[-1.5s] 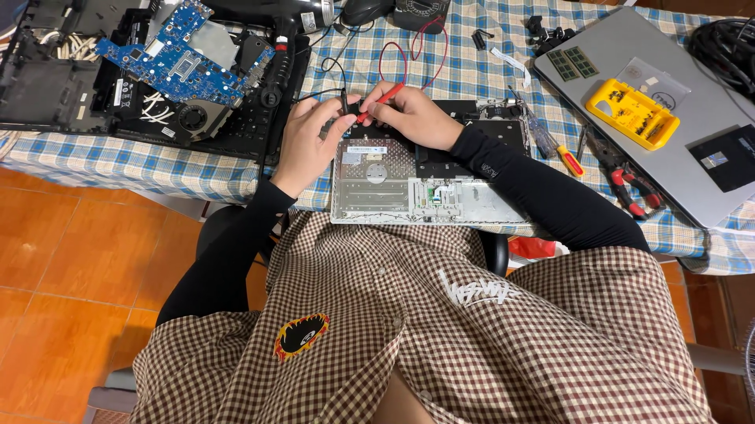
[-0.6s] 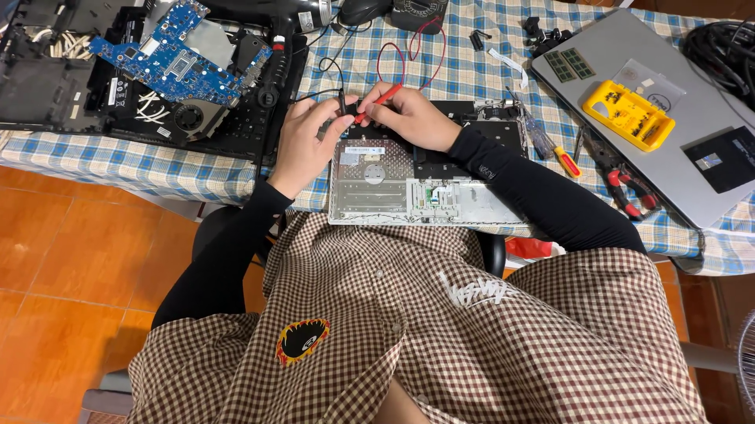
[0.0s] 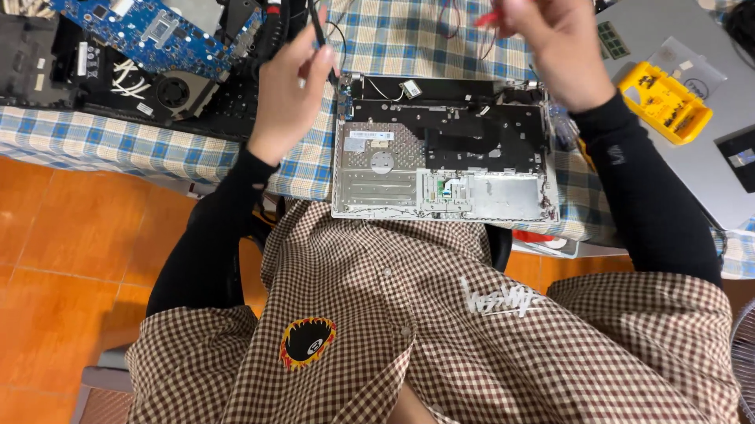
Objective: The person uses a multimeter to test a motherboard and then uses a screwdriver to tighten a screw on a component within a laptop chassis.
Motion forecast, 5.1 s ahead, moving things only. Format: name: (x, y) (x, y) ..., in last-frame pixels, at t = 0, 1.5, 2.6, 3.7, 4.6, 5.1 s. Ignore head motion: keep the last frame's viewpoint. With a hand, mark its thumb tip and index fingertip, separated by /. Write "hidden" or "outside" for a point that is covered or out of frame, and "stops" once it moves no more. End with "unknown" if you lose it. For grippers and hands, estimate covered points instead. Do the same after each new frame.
red multimeter probe: (491, 18) (464, 50) stops
black multimeter probe: (320, 33) (400, 9) stops
yellow and red screwdriver: (588, 130) (588, 130) (588, 130) (637, 62) hidden hidden
left hand: (328, 50)/(326, 6) (395, 62)/(397, 30) (359, 116)/(345, 53) (362, 119)/(348, 55) (353, 129)/(347, 73) (352, 121)/(343, 68)
right hand: (510, 3)/(496, 10) (519, 25)/(523, 12) (572, 108)/(583, 92) (611, 53)/(611, 45) unknown

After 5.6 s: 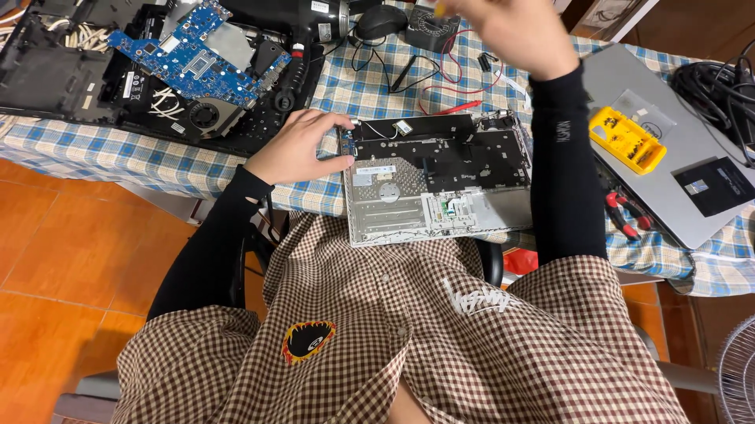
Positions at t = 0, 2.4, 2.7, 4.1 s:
yellow and red screwdriver: (440, 11) hidden hidden (375, 45)

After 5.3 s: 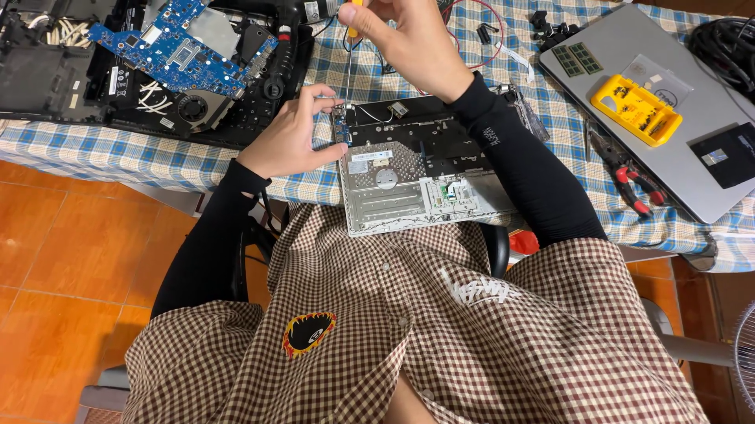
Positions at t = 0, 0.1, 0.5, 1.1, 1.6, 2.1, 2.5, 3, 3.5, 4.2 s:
left hand: (343, 153)/(326, 91) (343, 152)/(326, 92) (343, 152)/(327, 93) (343, 153)/(329, 95) (343, 153)/(327, 93) (346, 153)/(324, 84) (346, 153)/(324, 84) (347, 154)/(338, 106) (347, 154)/(327, 92) (347, 155)/(326, 91)
right hand: (349, 20)/(353, 13) (347, 21)/(355, 19) (345, 23)/(352, 21) (343, 32)/(347, 12) (343, 32)/(344, 7) (343, 30)/(344, 7) (348, 32)/(348, 13) (347, 28)/(350, 20) (352, 29)/(348, 22) (338, 42)/(346, 33)

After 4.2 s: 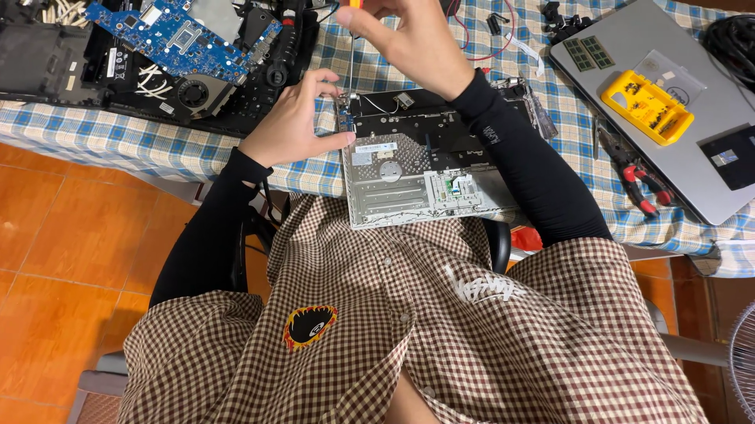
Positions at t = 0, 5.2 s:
yellow and red screwdriver: (354, 26) (339, 22)
right hand: (345, 23)/(354, 13) (337, 13)/outside

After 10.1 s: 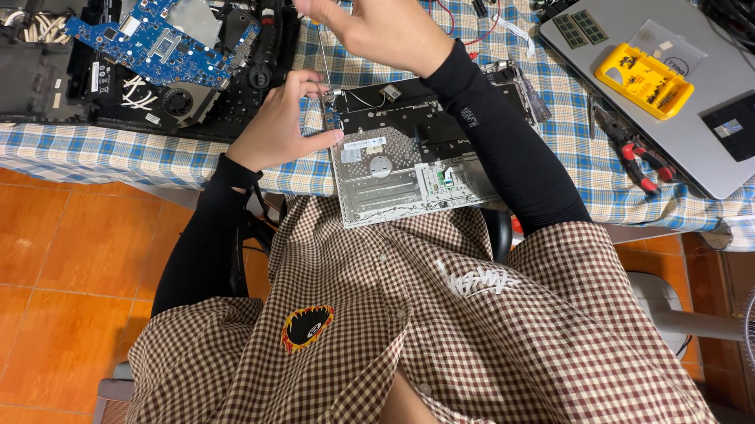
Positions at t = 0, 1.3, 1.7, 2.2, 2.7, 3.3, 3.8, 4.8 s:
yellow and red screwdriver: (316, 19) (315, 15) (315, 16) (313, 2) (314, 7) (315, 6) (317, 6) (310, 6)
right hand: (310, 9)/(309, 2) (320, 3)/outside (309, 4)/outside (307, 1)/outside outside outside outside (299, 3)/outside

